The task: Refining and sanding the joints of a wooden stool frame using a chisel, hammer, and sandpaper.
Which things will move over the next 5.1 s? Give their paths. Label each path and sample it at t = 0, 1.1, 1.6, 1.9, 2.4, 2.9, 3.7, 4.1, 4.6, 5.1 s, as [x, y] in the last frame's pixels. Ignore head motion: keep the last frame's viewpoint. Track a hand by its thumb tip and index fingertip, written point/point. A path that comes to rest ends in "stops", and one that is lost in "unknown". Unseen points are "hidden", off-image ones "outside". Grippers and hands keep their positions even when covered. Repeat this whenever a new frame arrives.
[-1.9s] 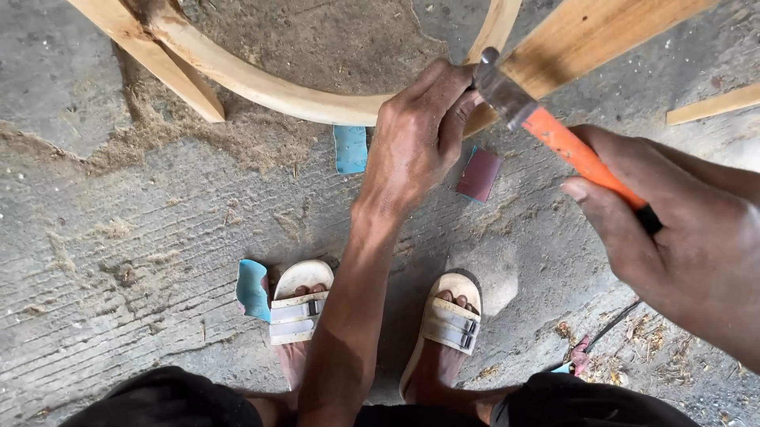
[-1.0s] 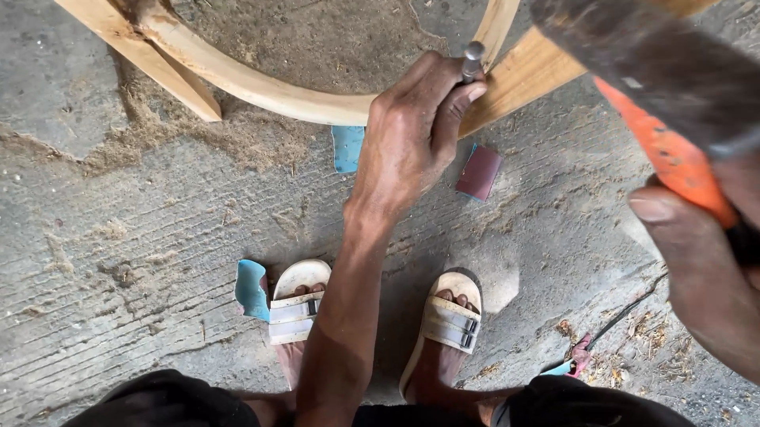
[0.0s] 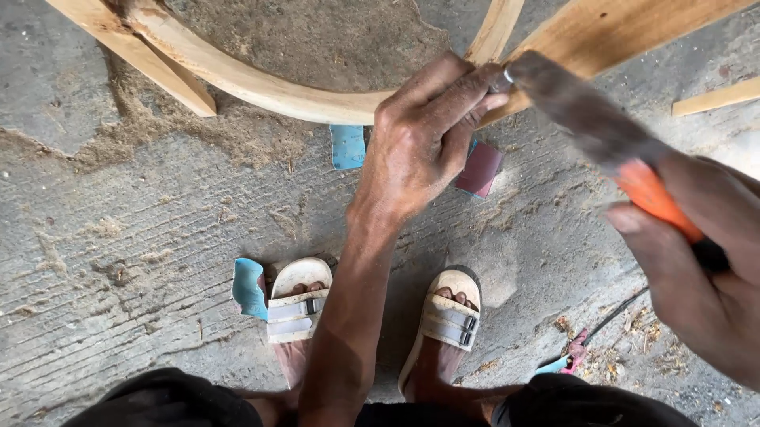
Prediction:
orange-handled hammer: [641, 184] [612, 163] [640, 165] [674, 174] [605, 145] [663, 203] [648, 193] [617, 97] [649, 73] [530, 183]
thin metal chisel: [500, 82] [500, 79] [503, 74] [502, 61] [495, 71] [425, 95] outside outside [73, 82] [367, 222]
wooden stool frame: [354, 108] [354, 108] [354, 108] [354, 108] [354, 108] [354, 108] [354, 108] [389, 105] [495, 66] [517, 56]
left hand: [472, 100]/[503, 69] [466, 94]/[503, 69] [480, 89]/[497, 78] [482, 90]/[497, 76] [484, 93]/[486, 91] [435, 122]/[454, 79] outside outside [103, 82]/[104, 19] [371, 243]/[354, 251]
right hand: [623, 218]/[614, 158] [608, 210]/[594, 144] [623, 195]/[623, 158] [638, 203]/[645, 195] [608, 197]/[598, 124] [636, 231]/[621, 183] [570, 194]/[574, 189] [570, 74]/[575, 64] [652, 6]/[647, 2] [477, 193]/[496, 143]

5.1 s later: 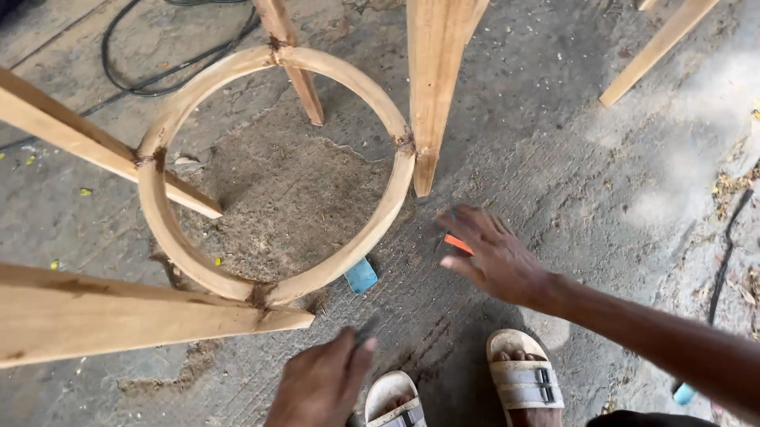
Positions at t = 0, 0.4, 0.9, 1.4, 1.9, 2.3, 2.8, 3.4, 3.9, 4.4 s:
orange-handled hammer: [463, 246] [440, 244] [401, 242] stops
thin metal chisel: [362, 333] [372, 257] [431, 191] [430, 189] [430, 198] [427, 195] [430, 199] [429, 189] stops
wooden stool frame: [397, 184] [397, 184] [402, 150] stops
left hand: [369, 348]/[365, 359] [411, 242]/[409, 259] [412, 196]/[397, 187] [403, 202]/[390, 180] [403, 203]/[388, 180] [404, 201]/[390, 186] [403, 200]/[393, 192] stops
right hand: [446, 265]/[438, 223] [451, 254]/[445, 248] [437, 198]/[424, 173] [428, 194]/[419, 163] [427, 194]/[418, 165] [425, 192]/[413, 157] [421, 195]/[408, 171] [425, 188]/[414, 160] [426, 195]/[412, 166] [423, 189]/[408, 157]

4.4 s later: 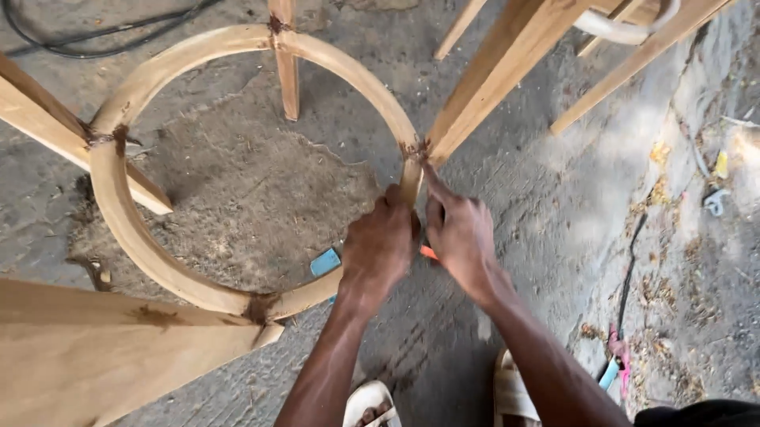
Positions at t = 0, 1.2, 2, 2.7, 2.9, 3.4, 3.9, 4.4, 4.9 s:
thin metal chisel: [437, 205] [425, 189] [435, 217] [438, 209] [431, 191] [436, 209] [435, 210] [434, 211] [430, 197]
right hand: [434, 207]/[420, 174] [427, 197]/[407, 166] [429, 203]/[413, 169] [435, 201]/[418, 173] [425, 181]/[408, 152] [432, 207]/[416, 179] [430, 203]/[411, 175] [433, 208]/[412, 175] [428, 193]/[404, 166]

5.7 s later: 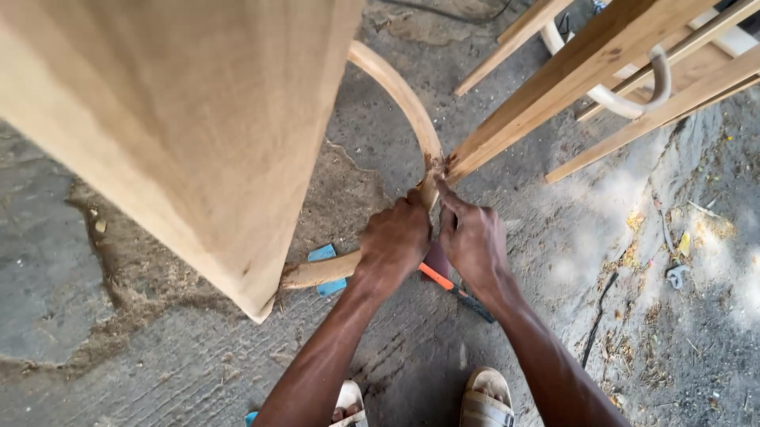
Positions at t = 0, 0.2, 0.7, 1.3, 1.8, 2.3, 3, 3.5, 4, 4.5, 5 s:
right hand: [448, 210]/[435, 188] [448, 210]/[433, 188] [439, 213]/[425, 190] [446, 209]/[428, 183] [445, 212]/[430, 188] [444, 210]/[437, 203] [436, 210]/[425, 205] [444, 209]/[428, 186] [450, 206]/[434, 176] [450, 205]/[436, 173] [452, 197]/[438, 167]

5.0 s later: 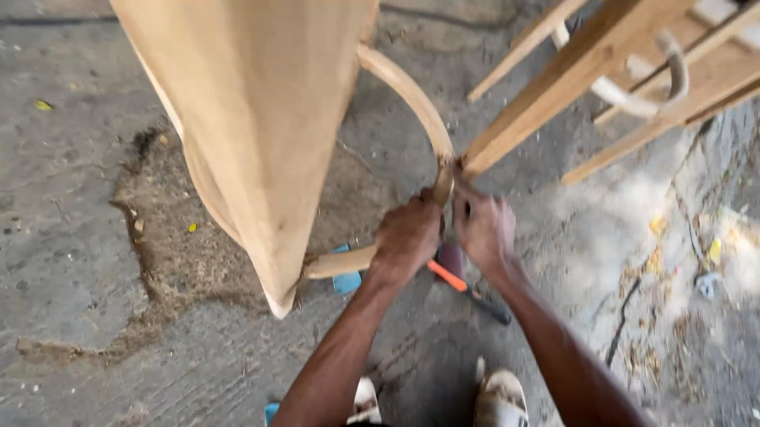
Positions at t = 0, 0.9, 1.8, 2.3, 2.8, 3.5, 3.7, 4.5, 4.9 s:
thin metal chisel: [465, 208] [469, 218] [476, 222] [477, 224] [477, 226] [486, 221] [487, 216] [468, 150] [468, 153]
wooden stool frame: [445, 165] [449, 161] [444, 138] [436, 127] [430, 122] [441, 149] [443, 154] [438, 170] [438, 171]
left hand: [432, 218]/[425, 207] [446, 187]/[431, 187] [463, 150]/[468, 144] [465, 148]/[463, 147] [450, 129]/[449, 129] [466, 185]/[468, 141] [465, 192]/[470, 144] [419, 218]/[416, 193] [414, 223]/[417, 197]
right hand: [461, 193]/[447, 165] [463, 214]/[456, 185] [477, 238]/[478, 215] [475, 239]/[477, 217] [477, 240]/[479, 216] [482, 236]/[492, 213] [484, 231]/[493, 207] [502, 149]/[502, 153] [495, 148]/[495, 145]

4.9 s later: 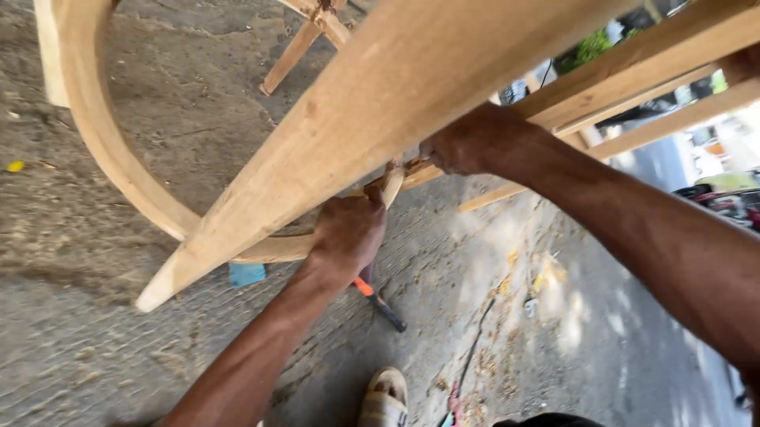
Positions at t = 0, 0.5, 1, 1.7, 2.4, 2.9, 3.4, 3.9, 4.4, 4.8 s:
thin metal chisel: [423, 160] [412, 164] [419, 162] [409, 166] [423, 149] [408, 160] [406, 160] [406, 160] [410, 158] [402, 173]
left hand: [358, 220]/[364, 193] [365, 219]/[364, 200] [370, 214]/[363, 206] [367, 214]/[363, 206] [371, 218]/[364, 196] [374, 225]/[366, 196] [375, 227]/[366, 195] [371, 222]/[364, 197] stops
right hand: [450, 161]/[448, 159] [437, 165]/[441, 166] [431, 164]/[428, 164] [426, 178]/[429, 182] [432, 154]/[425, 156] [413, 158]/[423, 163] [419, 162]/[417, 163] [423, 173]/[432, 180] [418, 159]/[418, 157] [416, 171]/[427, 179]

